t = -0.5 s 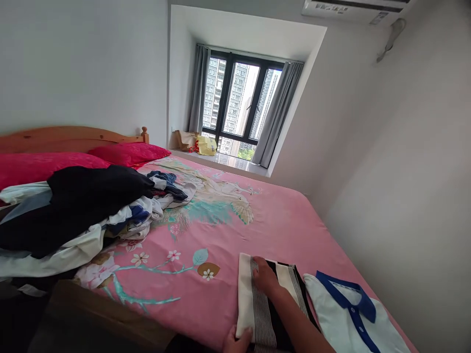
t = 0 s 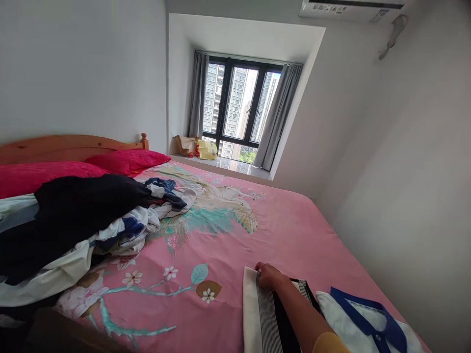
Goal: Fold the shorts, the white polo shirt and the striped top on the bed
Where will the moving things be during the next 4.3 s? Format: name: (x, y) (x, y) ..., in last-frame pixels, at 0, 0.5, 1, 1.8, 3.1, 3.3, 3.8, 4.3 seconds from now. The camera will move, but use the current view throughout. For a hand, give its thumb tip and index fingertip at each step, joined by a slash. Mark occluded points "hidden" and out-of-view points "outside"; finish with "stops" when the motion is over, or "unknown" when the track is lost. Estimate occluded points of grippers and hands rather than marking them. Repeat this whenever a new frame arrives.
black and cream striped top: (276, 316) (274, 279) (255, 288) (252, 305) (251, 331) (249, 348) outside outside
right hand: (265, 284)/(256, 272) (293, 245)/(289, 239) (309, 317)/(302, 306) (305, 341)/outside outside outside outside outside

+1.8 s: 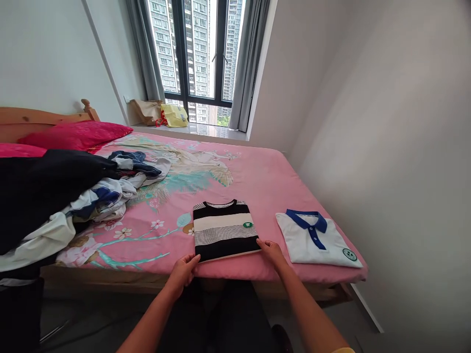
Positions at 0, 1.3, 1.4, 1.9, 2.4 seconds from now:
black and cream striped top: (224, 231) (224, 247) (223, 255) (222, 261) (248, 249)
left hand: (201, 253)/(197, 260) (199, 270)/(194, 271) (199, 283)/(196, 277) (196, 279)/(203, 275) (210, 261)/(209, 242)
right hand: (259, 240)/(260, 249) (256, 262)/(259, 265) (258, 267)/(259, 270) (254, 279)/(250, 272) (294, 239)/(290, 233)

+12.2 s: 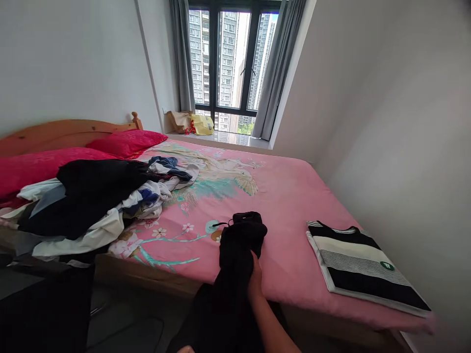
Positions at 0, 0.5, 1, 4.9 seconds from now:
black shorts: (238, 263) (253, 287) outside hidden
right hand: (248, 258)/(246, 250) (265, 307)/(263, 296) outside/(321, 341) unknown

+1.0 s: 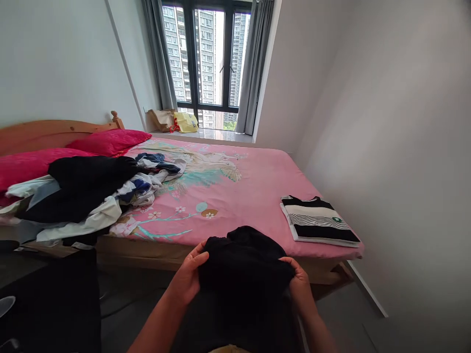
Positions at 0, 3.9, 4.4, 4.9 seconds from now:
black shorts: (244, 267) hidden hidden (275, 286)

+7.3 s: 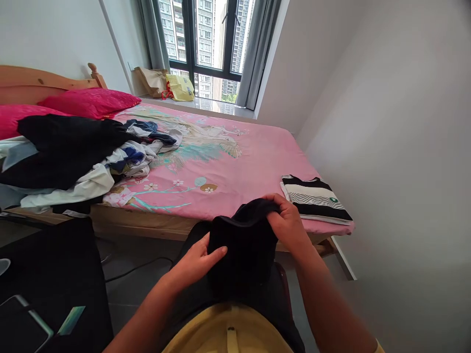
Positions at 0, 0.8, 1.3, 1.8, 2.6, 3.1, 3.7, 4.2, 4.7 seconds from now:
black shorts: (243, 245) (238, 239) (253, 201) (252, 219) (227, 255) (231, 270) (233, 256) (220, 256) (229, 263)
left hand: (223, 246)/(225, 233) (184, 228)/(192, 214) (193, 174)/(193, 155) (203, 183)/(204, 172) (216, 223)/(225, 222) (226, 254)/(252, 257) (157, 237)/(170, 232) (236, 249)/(251, 255) (201, 279)/(202, 264)
right hand: (267, 208)/(260, 203) (295, 236)/(286, 225) (336, 193)/(318, 175) (313, 204)/(302, 197) (262, 206)/(252, 213) unknown

